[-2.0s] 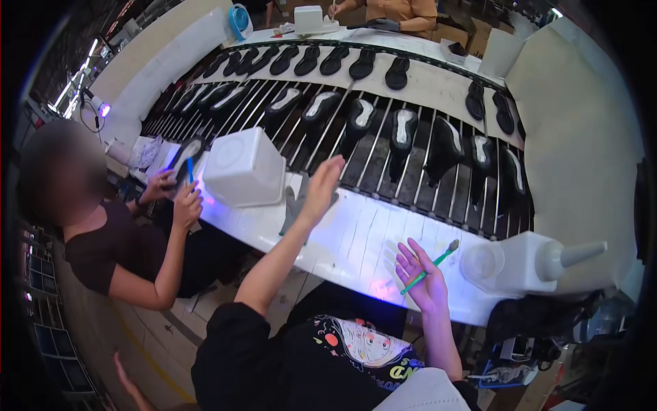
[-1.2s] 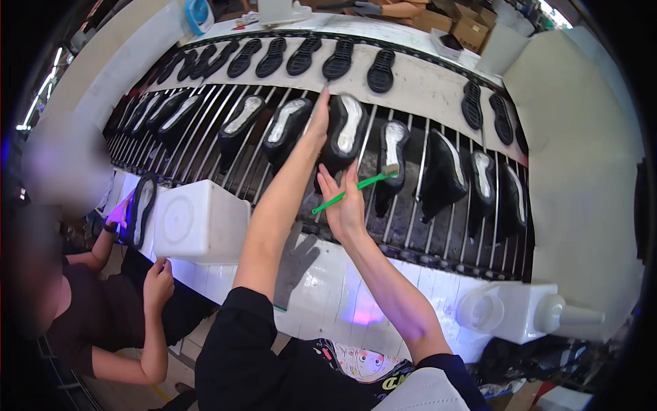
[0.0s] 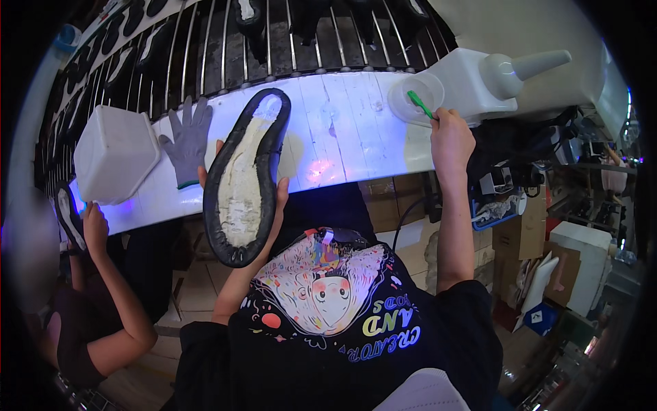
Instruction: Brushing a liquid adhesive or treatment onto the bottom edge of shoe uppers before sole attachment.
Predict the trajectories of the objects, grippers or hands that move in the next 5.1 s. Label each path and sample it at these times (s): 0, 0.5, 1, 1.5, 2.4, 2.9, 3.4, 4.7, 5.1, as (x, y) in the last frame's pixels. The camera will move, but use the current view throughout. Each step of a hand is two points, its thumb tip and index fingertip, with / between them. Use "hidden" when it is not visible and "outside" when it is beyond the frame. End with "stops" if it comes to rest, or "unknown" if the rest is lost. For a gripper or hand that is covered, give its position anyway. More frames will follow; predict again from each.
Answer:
green toothbrush: (423, 107) (431, 100) (326, 200) (323, 141) (326, 155) (320, 205) (305, 219) (426, 95) (420, 107)
black boot upper with white insole: (245, 177) (267, 182) (289, 181) (296, 181) (299, 181) (288, 183) (282, 188) (232, 154) (212, 147)
left hand: (287, 176)/(248, 139) (306, 191)/(270, 147) (319, 179)/(264, 162) (332, 189)/(279, 173) (333, 184)/(282, 172) (318, 183)/(273, 159) (319, 212)/(286, 141) (255, 189)/(245, 148) (210, 171)/(202, 137)
right hand: (437, 119)/(440, 120) (436, 120)/(437, 112) (334, 206)/(332, 192) (337, 153)/(343, 153) (341, 162)/(346, 160) (334, 207)/(334, 194) (323, 214)/(316, 193) (434, 105)/(438, 104) (429, 119)/(435, 119)

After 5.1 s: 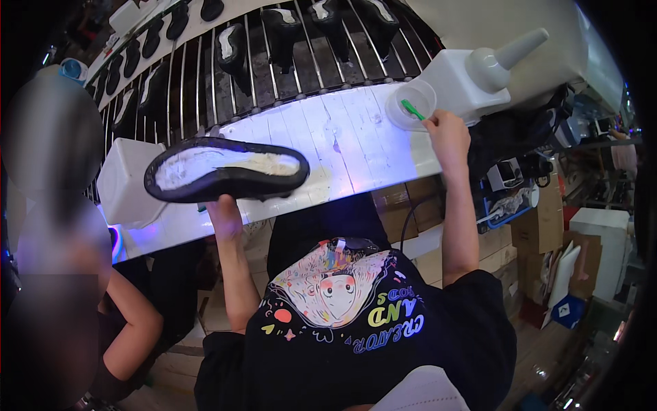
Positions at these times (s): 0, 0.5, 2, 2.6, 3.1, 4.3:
green toothbrush: (417, 113) (429, 73) (332, 109) (319, 114) (348, 187) (381, 197)
black boot upper with white insole: (226, 172) (273, 170) (308, 173) (295, 158) (308, 175) (339, 225)
left hand: (226, 193)/(217, 163) (229, 150)/(271, 138) (288, 161)/(291, 122) (258, 134)/(282, 122) (277, 133)/(303, 134) (369, 212)/(387, 212)
right hand: (427, 124)/(433, 123) (433, 87)/(419, 83) (352, 112)/(356, 98) (343, 129)/(346, 118) (363, 186)/(363, 173) (386, 194)/(377, 178)

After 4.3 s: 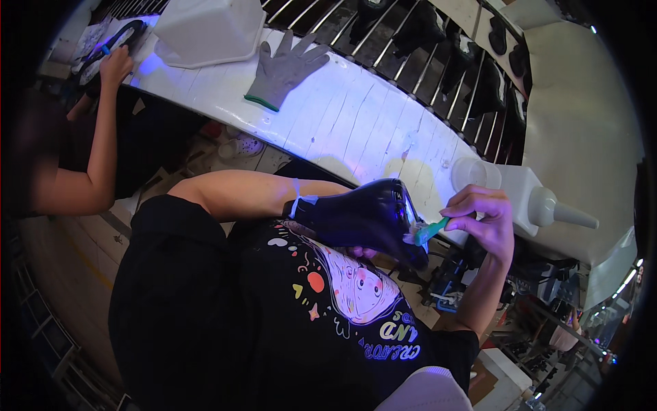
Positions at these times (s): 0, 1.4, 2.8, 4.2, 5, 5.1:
green toothbrush: (435, 228) (426, 169) (418, 171) (423, 174) (475, 184) (471, 184)
black boot upper with white insole: (368, 218) (346, 116) outside stops
black boot upper with white insole: (419, 29) (419, 29) (419, 29) outside (314, 97) (332, 116)
left hand: (406, 229)/(412, 239) (317, 178)/(329, 124) outside outside (349, 119)/(338, 90) (361, 136)/(333, 81)
right hand: (441, 228)/(444, 212) (425, 182)/(428, 181) (416, 179)/(423, 180) (421, 181)/(426, 182) (475, 199)/(477, 202) (474, 198)/(474, 203)

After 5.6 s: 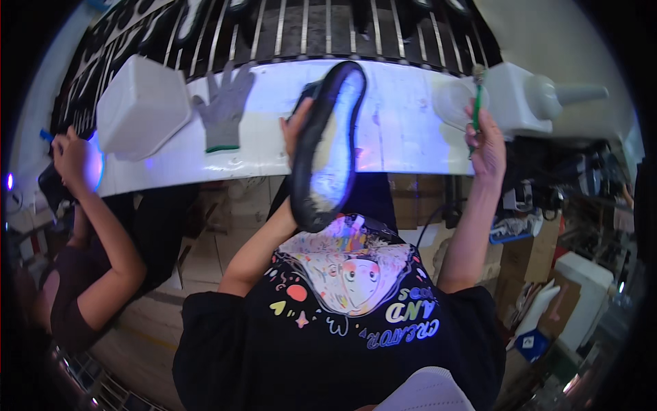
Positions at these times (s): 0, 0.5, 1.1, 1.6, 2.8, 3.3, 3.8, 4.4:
green toothbrush: (476, 108) (360, 170) (376, 90) (373, 99) (372, 118) (384, 127) (464, 112) (493, 83)
black boot upper with white insole: (326, 144) (340, 149) (345, 151) (346, 150) (362, 128) (354, 102) (303, 95) (324, 119)
left hand: (348, 146)/(316, 104) (362, 155)/(313, 124) (351, 152)/(330, 132) (353, 148)/(326, 125) (353, 190)/(374, 135) (328, 142)/(361, 111) (265, 65)/(308, 59) (283, 77)/(326, 79)
right hand: (482, 111)/(471, 103) (377, 179)/(374, 166) (389, 106)/(393, 105) (390, 113)/(393, 114) (399, 128)/(401, 109) (416, 123)/(415, 110) (473, 126)/(476, 129) (495, 96)/(484, 86)

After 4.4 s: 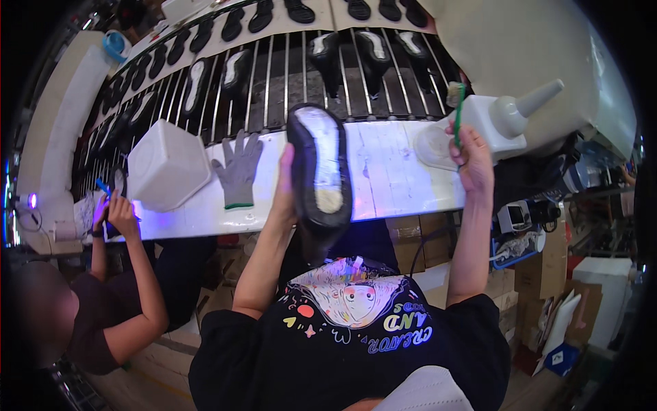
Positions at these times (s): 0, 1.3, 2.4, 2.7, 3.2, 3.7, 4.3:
green toothbrush: (458, 118) (364, 85) (388, 216) (384, 209) (374, 196) (362, 185) (372, 150)
black boot upper with white insole: (319, 177) (355, 182) (344, 191) (358, 214) (357, 233) (355, 211) (305, 171)
left hand: (285, 144)/(319, 143) (351, 182)/(335, 139) (323, 145)/(348, 153) (357, 169)/(382, 183) (380, 213)/(394, 234) (369, 206)/(377, 188) (325, 197)/(285, 162)
right hand: (460, 129)/(451, 123) (386, 95)/(392, 92) (402, 215)/(399, 200) (394, 209)/(393, 196) (385, 199)/(379, 182) (374, 188)/(374, 174) (380, 160)/(380, 158)

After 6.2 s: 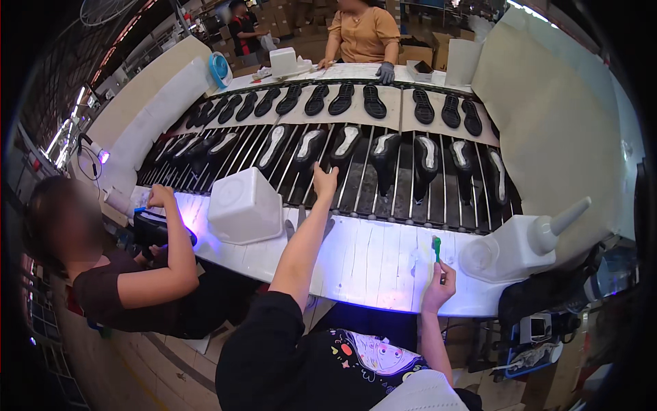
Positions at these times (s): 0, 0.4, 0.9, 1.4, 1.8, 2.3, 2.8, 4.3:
left hand: (339, 168)/(322, 158) (249, 137)/(262, 131) (133, 342)/(140, 339) (139, 336)/(144, 330) (132, 338)/(134, 330) (119, 340)/(120, 330) (108, 345)/(107, 336) (143, 273)/(142, 266)

